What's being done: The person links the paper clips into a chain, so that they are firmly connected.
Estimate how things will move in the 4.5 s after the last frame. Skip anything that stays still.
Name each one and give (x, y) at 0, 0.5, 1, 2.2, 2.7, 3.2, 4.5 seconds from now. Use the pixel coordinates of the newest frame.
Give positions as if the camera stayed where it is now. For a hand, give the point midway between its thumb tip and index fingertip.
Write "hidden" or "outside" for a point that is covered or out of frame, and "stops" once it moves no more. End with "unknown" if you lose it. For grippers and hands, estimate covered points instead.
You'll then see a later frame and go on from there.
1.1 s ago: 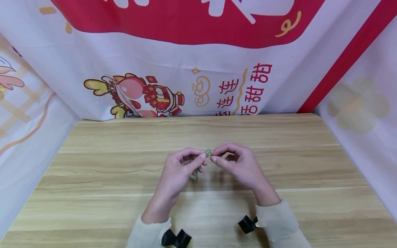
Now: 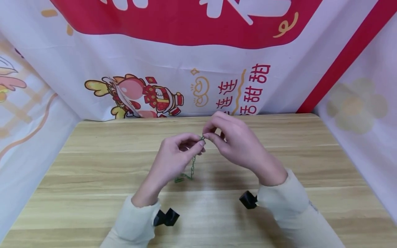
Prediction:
green paper clip chain: (192, 165) (190, 149) (191, 138) (191, 150) (204, 160) (205, 164) (210, 165)
left hand: (201, 142) (192, 119) (183, 112) (152, 131) (167, 135) (180, 140) (204, 152)
right hand: (203, 134) (195, 157) (194, 164) (226, 160) (235, 153) (224, 146) (216, 148)

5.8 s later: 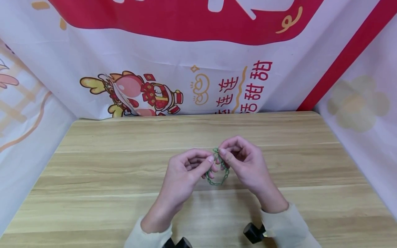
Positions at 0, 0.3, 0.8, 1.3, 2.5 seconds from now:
left hand: (212, 158) (211, 158) (207, 157) (204, 159) (200, 162)
right hand: (218, 150) (218, 150) (219, 151) (217, 155) (217, 159)

